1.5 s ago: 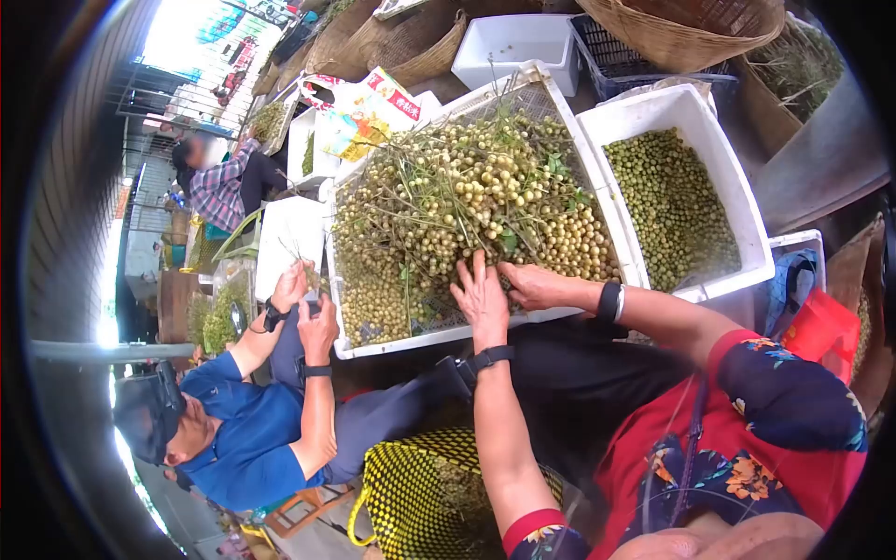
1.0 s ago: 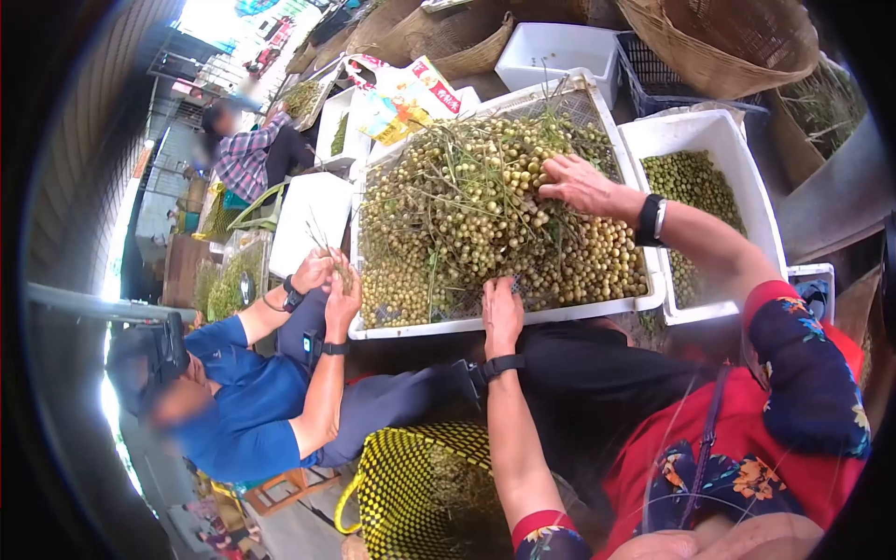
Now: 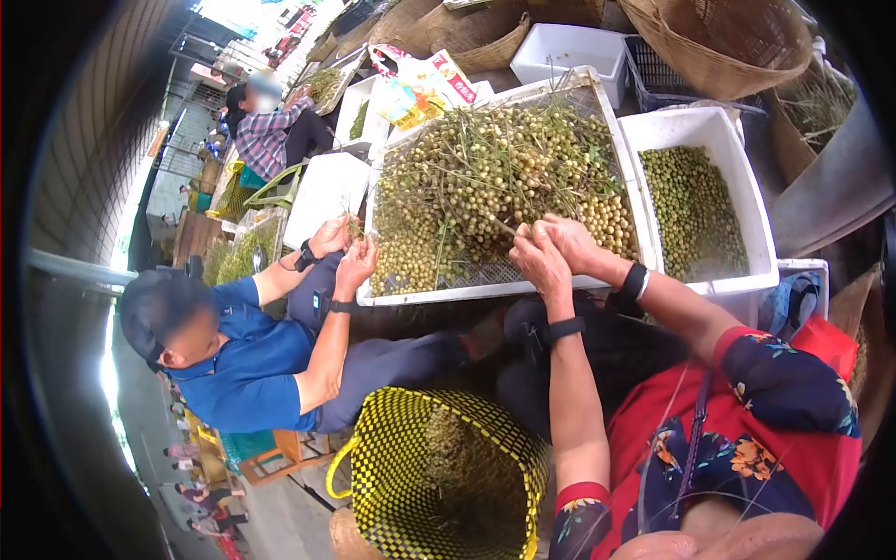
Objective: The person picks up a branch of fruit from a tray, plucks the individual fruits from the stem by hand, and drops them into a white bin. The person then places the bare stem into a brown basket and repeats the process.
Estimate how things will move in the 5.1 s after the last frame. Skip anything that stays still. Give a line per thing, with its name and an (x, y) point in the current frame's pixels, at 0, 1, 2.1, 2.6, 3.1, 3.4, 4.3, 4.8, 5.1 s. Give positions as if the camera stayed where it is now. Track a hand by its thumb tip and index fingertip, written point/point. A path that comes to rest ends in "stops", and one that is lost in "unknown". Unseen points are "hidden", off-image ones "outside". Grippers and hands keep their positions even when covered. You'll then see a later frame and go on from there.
fruit branch with a large yellow cluster: (524, 232) (495, 274) (583, 229) (566, 239) (511, 241) (519, 238) (509, 253) (518, 236) (537, 249)
left hand: (532, 226)/(520, 227) (425, 237)/(439, 249) (569, 227)/(578, 224) (554, 243)/(559, 240) (492, 243)/(502, 236) (526, 257)/(516, 243) (506, 267)/(510, 274) (511, 230)/(523, 234) (537, 238)/(545, 248)
right hand: (536, 243)/(539, 236) (554, 222)/(546, 228) (576, 198)/(580, 207) (568, 183)/(572, 203) (547, 207)/(561, 207) (521, 209)/(514, 226) (520, 233)/(519, 230) (535, 205)/(535, 224) (525, 208)/(526, 218)

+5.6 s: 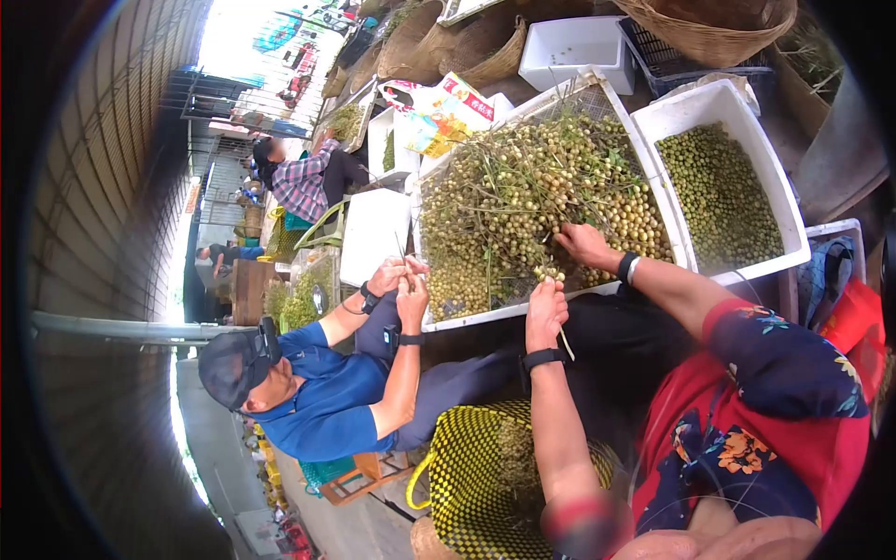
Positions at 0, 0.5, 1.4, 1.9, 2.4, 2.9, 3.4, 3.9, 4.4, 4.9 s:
fruit branch with a large yellow cluster: (549, 277) (559, 250) (546, 277) (547, 278) (542, 292) (553, 324) (478, 485) hidden hidden hidden
left hand: (549, 274)/(560, 286) (555, 250)/(557, 264) (543, 269)/(547, 287) (544, 270)/(552, 288) (542, 302)/(552, 322) (556, 334)/(568, 348) (496, 478)/(488, 469) (598, 372)/(584, 365) (550, 330)/(555, 319) (607, 250)/(595, 234)
right hand: (556, 237)/(566, 238) (564, 212)/(545, 231) (550, 243)/(551, 246) (554, 271)/(551, 265) (553, 252)/(548, 253) (580, 241)/(579, 244) (696, 184)/(690, 177) (601, 235)/(600, 231) (616, 238)/(623, 230) (621, 242)/(628, 239)

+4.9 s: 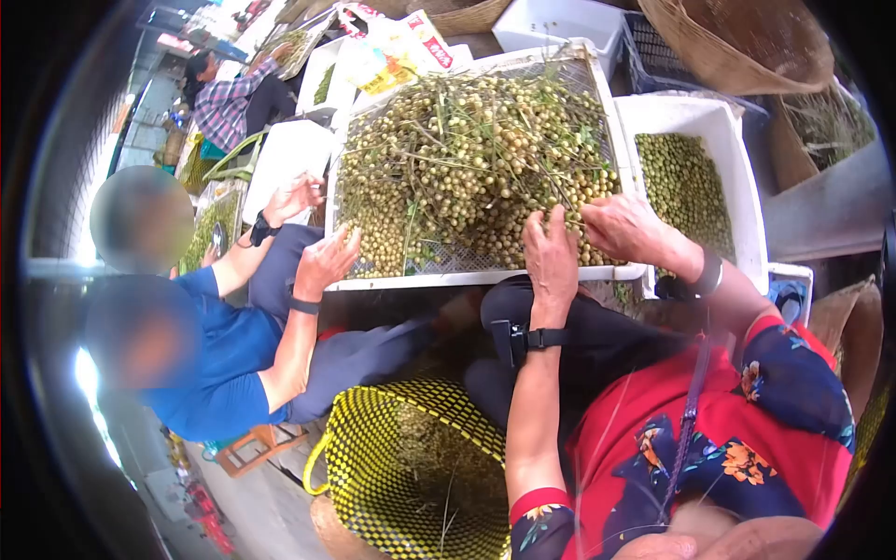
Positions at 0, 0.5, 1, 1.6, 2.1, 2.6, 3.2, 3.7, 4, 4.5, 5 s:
fruit branch with a small yellow cluster: (571, 216) (494, 231) (515, 229) (561, 212) (602, 200) (613, 204) (567, 209) (538, 233) (529, 246) (549, 234) (562, 221)
left hand: (567, 233)/(558, 211) (466, 228)/(481, 225) (481, 224)/(499, 222) (546, 201)/(554, 207) (586, 186)/(589, 192) (597, 193)/(604, 195) (550, 203)/(558, 204) (520, 232)/(527, 228) (509, 246)/(518, 240) (540, 227)/(547, 226) (543, 213)/(550, 212)
right hand: (593, 228)/(601, 226) (567, 197)/(571, 213) (567, 199)/(541, 208) (642, 212)/(633, 216) (696, 203)/(686, 200) (680, 232)/(654, 211) (680, 225)/(676, 200) (613, 232)/(596, 233) (586, 218)/(568, 187) (574, 228)/(562, 228) (587, 203)/(580, 210)

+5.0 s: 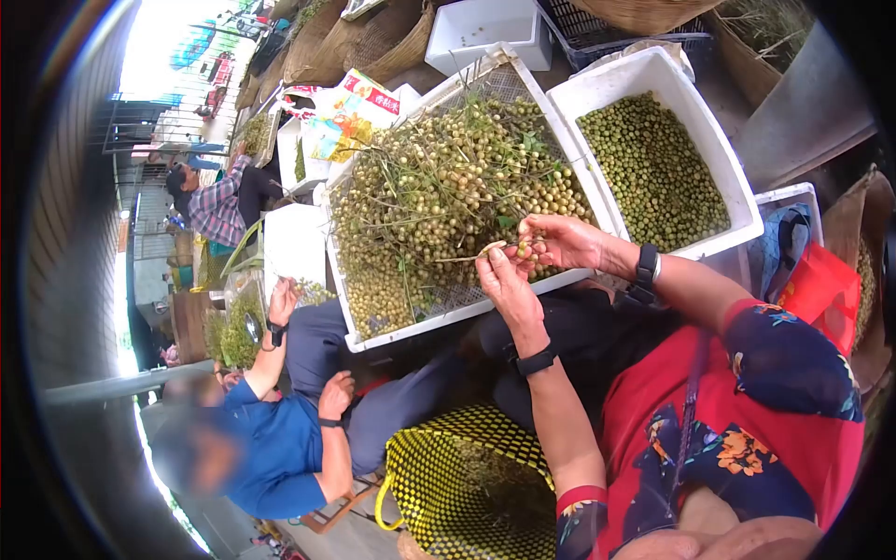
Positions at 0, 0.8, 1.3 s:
fruit branch with a small yellow cluster: (512, 249) (493, 258) (516, 281)
left hand: (491, 250)/(500, 244) (489, 257)/(496, 254) (488, 274)/(493, 272)
right hand: (531, 223)/(527, 232) (516, 249)/(503, 252) (523, 259)/(515, 257)

